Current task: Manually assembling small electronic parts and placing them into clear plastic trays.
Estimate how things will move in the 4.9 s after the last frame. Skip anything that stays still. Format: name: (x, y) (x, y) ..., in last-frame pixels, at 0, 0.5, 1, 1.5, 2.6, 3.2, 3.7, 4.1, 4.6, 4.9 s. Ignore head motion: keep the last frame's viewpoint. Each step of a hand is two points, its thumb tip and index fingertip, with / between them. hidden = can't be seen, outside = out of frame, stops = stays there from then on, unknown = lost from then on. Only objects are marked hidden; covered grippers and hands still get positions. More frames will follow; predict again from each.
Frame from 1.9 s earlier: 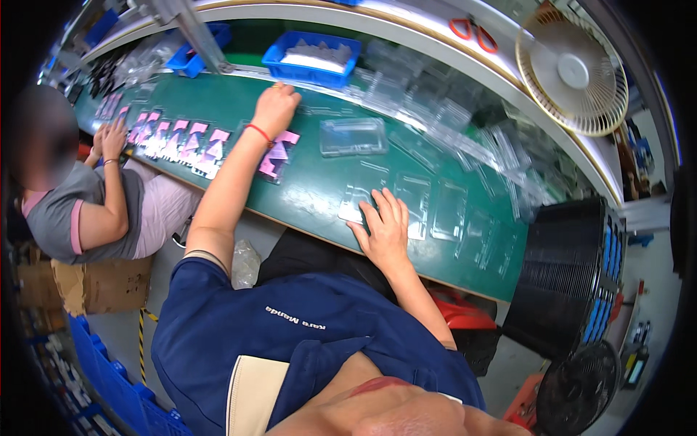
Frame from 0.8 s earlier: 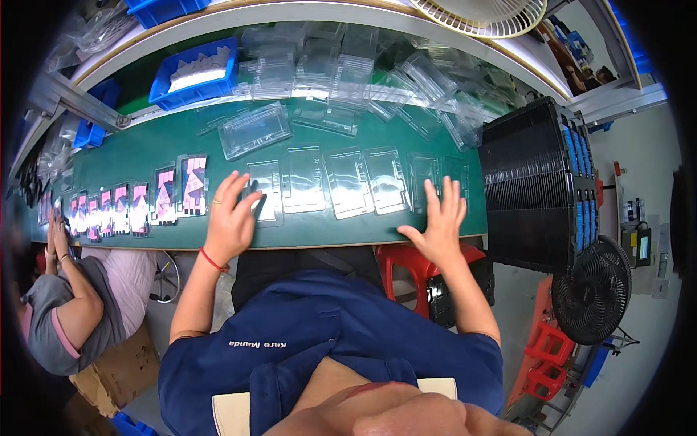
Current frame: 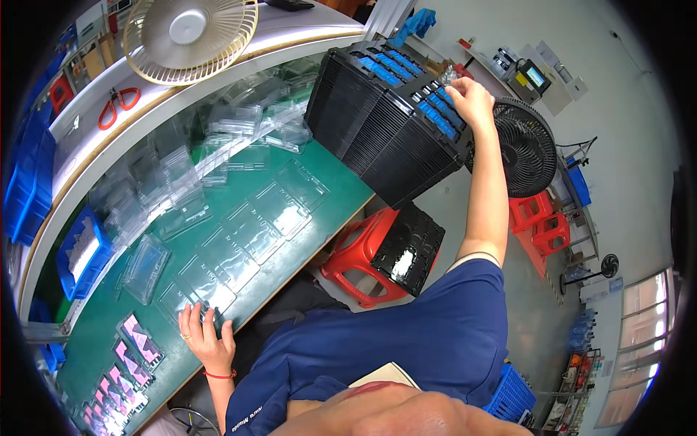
stack of black and blue phone batteries: (446, 96) (445, 89) (439, 96) (429, 98) (396, 46) (381, 51) (364, 54) (361, 34) (202, 300) (185, 343)
left hand: (229, 320)/(211, 311) (217, 319)/(208, 315) (211, 318)/(208, 316) (211, 318)/(208, 317) (208, 320)/(206, 321) (208, 320)/(206, 320) (208, 318)/(205, 318) (214, 324)/(212, 325) (214, 319)/(201, 291) (200, 353)/(180, 336)
right hand: (447, 89)/(452, 85) (440, 91)/(450, 90) (431, 100)/(435, 93) (422, 103)/(429, 102) (384, 59)/(404, 46) (372, 67)/(392, 48) (354, 70)/(376, 54) (345, 50)/(371, 34) (186, 301)/(188, 294) (182, 300)/(167, 283)

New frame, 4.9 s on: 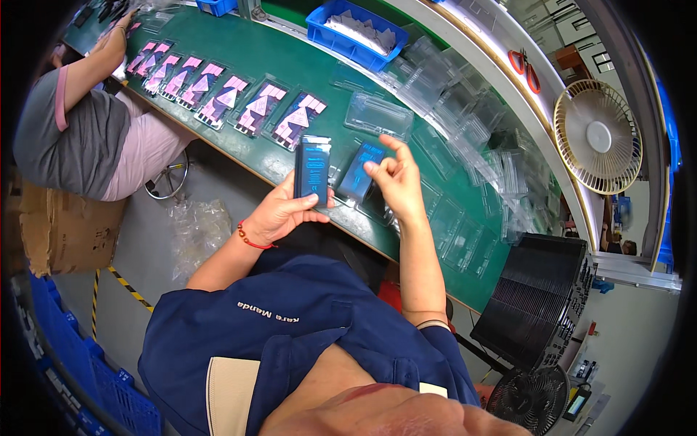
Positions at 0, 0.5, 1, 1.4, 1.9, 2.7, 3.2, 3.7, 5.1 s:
black and blue phone battery: (360, 172) (353, 168) (346, 164) stops
black and blue phone battery: (314, 174) (350, 188) (384, 190) (375, 184) stops
black and blue phone battery: hidden hidden (357, 192) (416, 205) (407, 202) stops
black and blue phone battery: hidden hidden hidden (368, 191) (428, 219) (439, 220) stops
black and blue phone battery: hidden hidden hidden hidden (401, 202) (465, 243) stops
black and blue phone battery: hidden hidden hidden hidden (386, 198) (406, 212) (441, 239) (476, 255) (476, 255)
stack of black and blue phone batteries: (313, 172) (333, 178) (349, 187) (362, 191) (389, 199) hidden hidden hidden hidden
left hand: (315, 196)/(320, 166) (330, 199)/(337, 174) (345, 202)/(354, 179) (361, 209)/(371, 188) (389, 221)/(395, 203) (403, 224)/(407, 212) (414, 255)/(426, 218) (343, 130)/(351, 122) (357, 75)/(358, 73)
right hand: (365, 166)/(374, 144) (351, 187)/(361, 156) (390, 184)/(410, 166) (423, 198)/(436, 185) (431, 215)/(449, 194) (470, 238)/(480, 230) (436, 233)/(444, 226) (473, 253)/(484, 252) (453, 209)/(457, 205)

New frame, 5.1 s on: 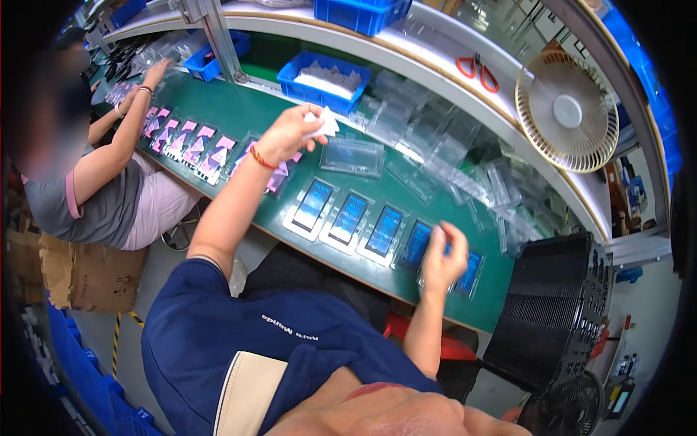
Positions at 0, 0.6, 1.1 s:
bunch of white triangular pieces: (323, 123) (284, 196) (318, 210)
left hand: (324, 120)/(326, 118) (287, 195)/(289, 186) (322, 217)/(328, 193)
right hand: (438, 230)/(442, 226) (327, 198)/(328, 192) (356, 209)/(359, 206)

